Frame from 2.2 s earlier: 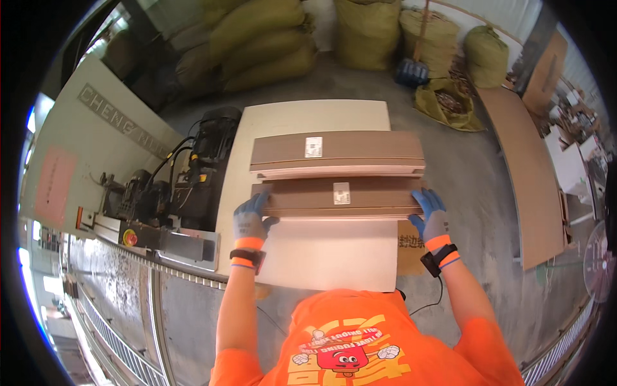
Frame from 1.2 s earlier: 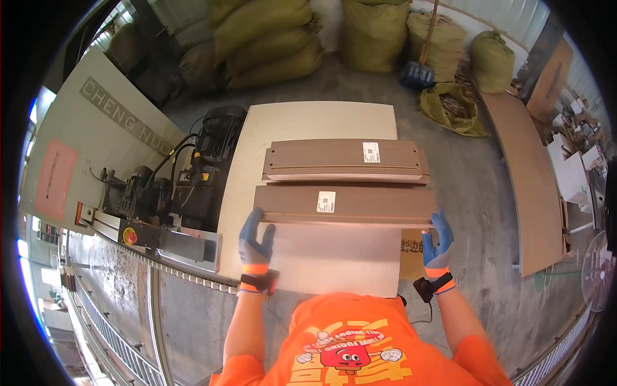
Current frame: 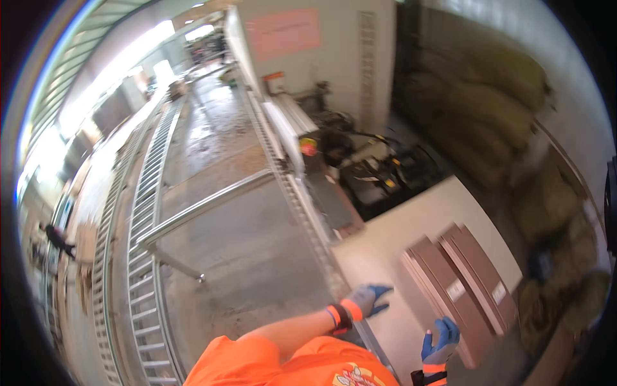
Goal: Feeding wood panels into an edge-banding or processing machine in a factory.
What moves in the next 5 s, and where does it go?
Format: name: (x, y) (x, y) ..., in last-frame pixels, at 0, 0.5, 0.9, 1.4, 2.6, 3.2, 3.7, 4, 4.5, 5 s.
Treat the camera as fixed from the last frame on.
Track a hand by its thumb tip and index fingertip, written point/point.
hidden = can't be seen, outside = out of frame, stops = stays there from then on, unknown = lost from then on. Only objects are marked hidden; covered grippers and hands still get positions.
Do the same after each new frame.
brown wood panel with white label: (345, 220) (362, 243) (385, 271) (406, 311) (458, 297) stops
brown wood panel with white label: hidden hidden hidden hidden hidden hidden (345, 222) (349, 229) (368, 256) (413, 330)
left hand: (387, 305)/(391, 288) (365, 328)/(372, 316) (370, 327)/(371, 319) (363, 295)/(370, 262) (409, 256)/(424, 239) (412, 268)/(418, 244) (368, 326)/(373, 315) (359, 330)/(367, 320) (348, 311)/(356, 298) (366, 307)/(381, 278)
right hand: (431, 333)/(441, 322) (370, 274)/(379, 246) (384, 292)/(393, 264) (414, 372)/(428, 356) (469, 361)/(487, 345) (475, 357)/(493, 343) (396, 305)/(404, 289) (361, 272)/(370, 245) (380, 312)/(394, 286) (411, 383)/(431, 371)

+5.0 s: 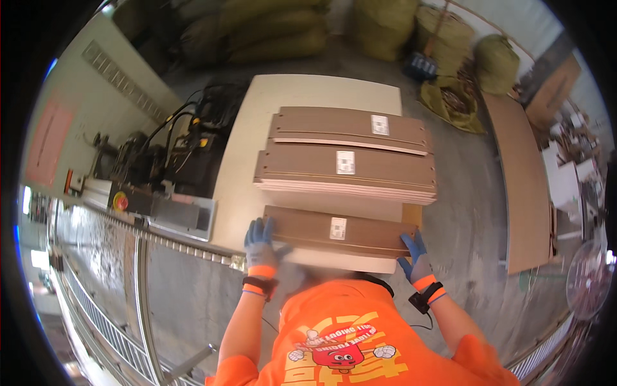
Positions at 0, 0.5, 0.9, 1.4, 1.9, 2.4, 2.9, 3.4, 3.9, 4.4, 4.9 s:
brown wood panel with white label: (339, 232) (354, 172) (351, 164) (346, 161) stops
brown wood panel with white label: hidden hidden hidden hidden hidden hidden hidden (198, 211) (209, 215) (297, 233) (344, 233)
left hand: (289, 250)/(271, 219) (276, 190)/(256, 163) (265, 184)/(258, 161) (277, 212)/(256, 189) (307, 252)/(303, 238) (308, 274)/(304, 257) (305, 284)/(304, 261) (301, 280)/(301, 263) (281, 286)/(279, 276) (270, 250)/(246, 223) (271, 246)/(264, 221)
right hand: (399, 260)/(403, 237) (426, 204)/(431, 182) (426, 195)/(428, 173) (421, 204)/(430, 185) (358, 243)/(349, 229) (338, 240)/(328, 229) (337, 241)/(329, 230) (286, 215)/(282, 200) (252, 232)/(238, 200) (375, 260)/(365, 234) (411, 259)/(416, 236)

